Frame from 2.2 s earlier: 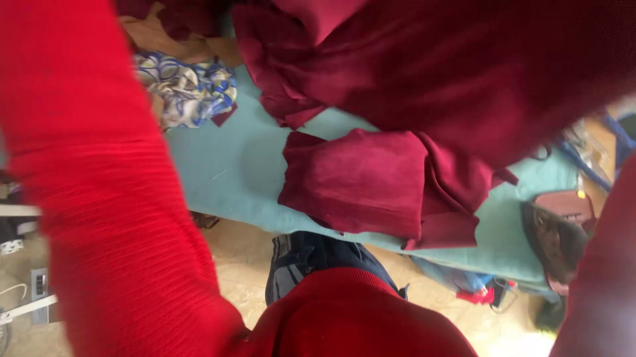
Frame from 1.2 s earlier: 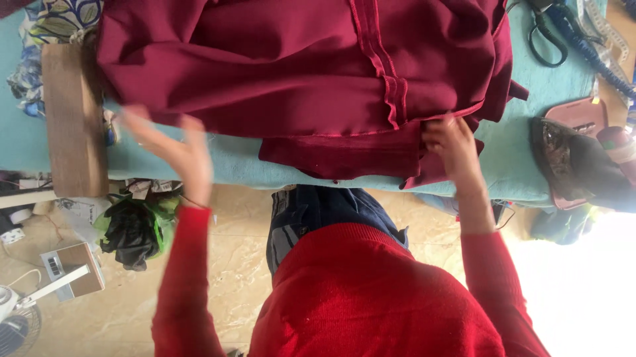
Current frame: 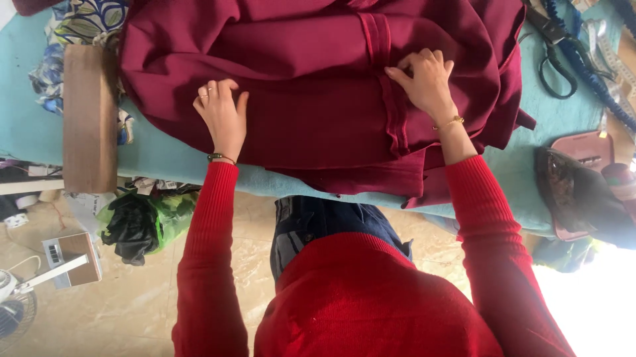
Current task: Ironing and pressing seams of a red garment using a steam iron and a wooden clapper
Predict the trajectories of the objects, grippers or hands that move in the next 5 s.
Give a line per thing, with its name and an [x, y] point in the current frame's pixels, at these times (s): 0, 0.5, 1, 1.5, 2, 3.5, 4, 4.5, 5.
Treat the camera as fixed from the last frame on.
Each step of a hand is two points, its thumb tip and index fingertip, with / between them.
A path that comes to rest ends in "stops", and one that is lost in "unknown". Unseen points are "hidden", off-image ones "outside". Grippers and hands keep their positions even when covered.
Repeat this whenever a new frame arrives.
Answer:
left hand: [245, 94]/[234, 88] [231, 78]/[223, 85] [274, 118]/[269, 112] [360, 195]/[369, 175] [371, 178]/[359, 143] [357, 181]/[334, 147] [341, 168]/[323, 124] [342, 177]/[320, 139] [361, 184]/[349, 146]
right hand: [387, 69]/[400, 66] [407, 56]/[413, 62] [413, 90]/[411, 83] [395, 150]/[398, 142] [392, 142]/[397, 137] [374, 178]/[375, 142] [360, 178]/[365, 144] [353, 183]/[362, 148] [354, 180]/[362, 148]

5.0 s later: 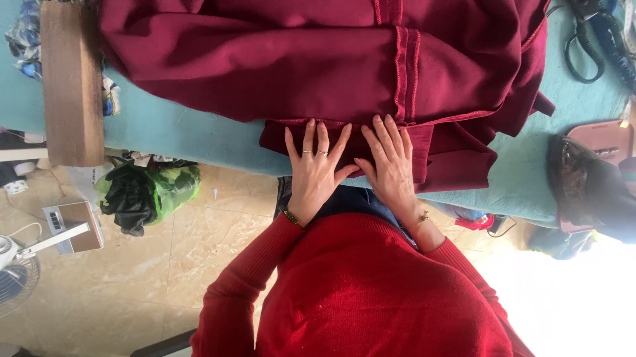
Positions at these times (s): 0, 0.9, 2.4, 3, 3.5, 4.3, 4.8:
steam iron: [596, 183] [596, 183] [479, 155] [439, 154] [400, 155] [346, 154] [353, 148]
left hand: [361, 166]/[350, 124] [382, 171]/[381, 126] [382, 166]/[376, 126] [353, 156]/[342, 128] [310, 144]/[309, 126] [256, 118]/[266, 112] [103, 91]/[35, 84]
right hand: [353, 161]/[364, 127] [383, 159]/[393, 126] [457, 162]/[482, 137] [422, 160]/[445, 133] [384, 161]/[405, 132] [336, 159]/[357, 132] [341, 151]/[366, 128]

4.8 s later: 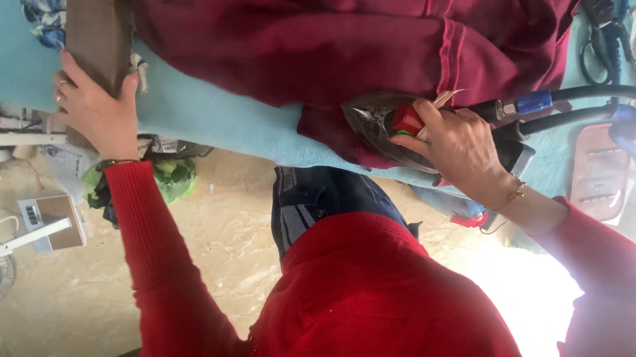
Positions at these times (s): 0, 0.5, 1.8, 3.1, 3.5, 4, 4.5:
dark red garment: [358, 48] [358, 48] [358, 48] [358, 48] [358, 48] [359, 46] [362, 35]
steam iron: [419, 133] [442, 136] [532, 151] [613, 179] stops
wooden clapper block: [97, 55] [234, 93] [321, 132] [445, 116] [341, 63] [101, 66] [76, 66]
left hand: [131, 67]/[61, 53] [244, 143]/[194, 112] [321, 165]/[289, 134] [427, 142]/[452, 93] [307, 105]/[277, 59] [109, 79]/[53, 67] [123, 46]/[89, 22]
right hand: [393, 139]/[424, 115] [413, 140]/[445, 114] [513, 154]/[545, 143] outside [529, 148]/[536, 129] [488, 120]/[461, 117] [499, 108]/[497, 108]

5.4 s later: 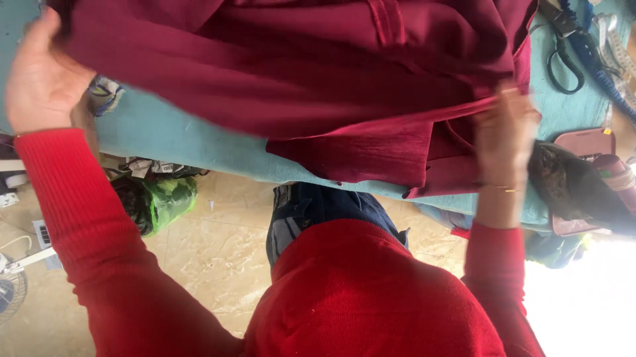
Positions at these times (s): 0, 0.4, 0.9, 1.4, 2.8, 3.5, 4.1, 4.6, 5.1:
dark red garment: [303, 58] [345, 58] [345, 62] [344, 72] [337, 90] [348, 99] stops
steam iron: [586, 188] [586, 188] [586, 188] [586, 188] [586, 188] [586, 188] [596, 192] [469, 180] [421, 178]
left hand: [59, 13]/outside [199, 90]/[190, 92] [201, 85]/[194, 89] [187, 103]/[183, 106] [346, 177]/[337, 145] [353, 180]/[349, 152] [351, 178]/[346, 155] [350, 177]/[342, 156] [341, 177]/[333, 157]
right hand: [500, 89]/[507, 94] [520, 92]/[514, 97] [475, 115]/[475, 121] [461, 126]/[463, 135] [363, 176]/[373, 151] [493, 166]/[510, 154] [605, 181]/[607, 163] [472, 189]/[484, 165] [409, 185]/[428, 164]

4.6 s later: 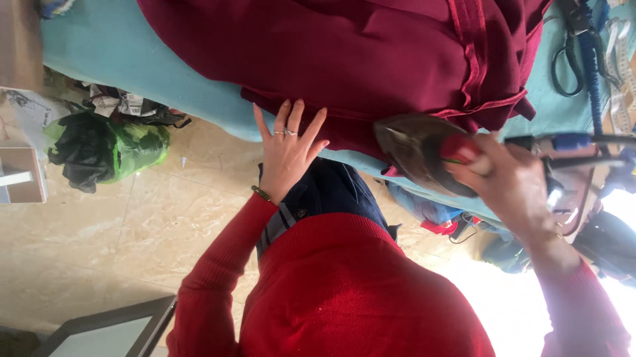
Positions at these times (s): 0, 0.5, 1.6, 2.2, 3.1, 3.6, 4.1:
steam iron: [452, 157] [401, 145] [447, 153] [365, 133] [434, 158] [473, 165] [533, 191]
wooden clapper block: [20, 42] [20, 42] [20, 42] [20, 42] outside [63, 48] [424, 135]
left hand: [329, 138]/[323, 111] [318, 135]/[313, 110] [272, 122]/[277, 87] [263, 121]/[273, 85] outside [75, 68]/[11, 59] [373, 153]/[412, 121]
right hand: [454, 166]/[470, 142] [389, 151]/[413, 130] [438, 157]/[464, 146] [342, 150]/[372, 128] [425, 161]/[455, 143] [466, 166]/[493, 157] [545, 183]/[561, 178]

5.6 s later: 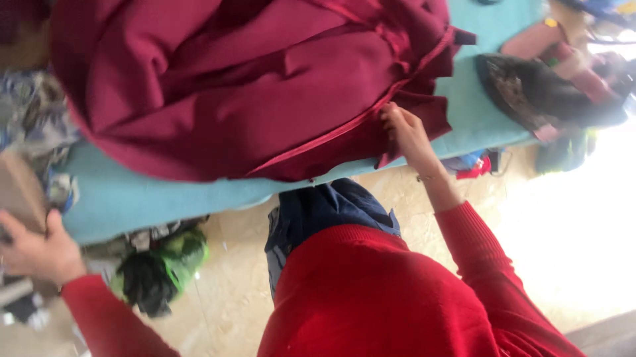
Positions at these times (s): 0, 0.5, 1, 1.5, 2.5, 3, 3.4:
dark red garment: [248, 79] [243, 69] [241, 70] [259, 58] outside [247, 76] [247, 84]
wooden clapper block: [22, 198] [23, 215] stops
left hand: [54, 209]/outside [108, 179]/[73, 171] [147, 156]/[145, 157] [79, 151]/[105, 141] [32, 108]/[69, 103] [50, 157]/[62, 144] [78, 173]/[81, 176]
right hand: [391, 107]/[381, 111] [389, 96]/[388, 94] [349, 127]/[343, 129] [395, 96]/[388, 91] outside [405, 37]/[410, 41] [399, 57]/[400, 65]

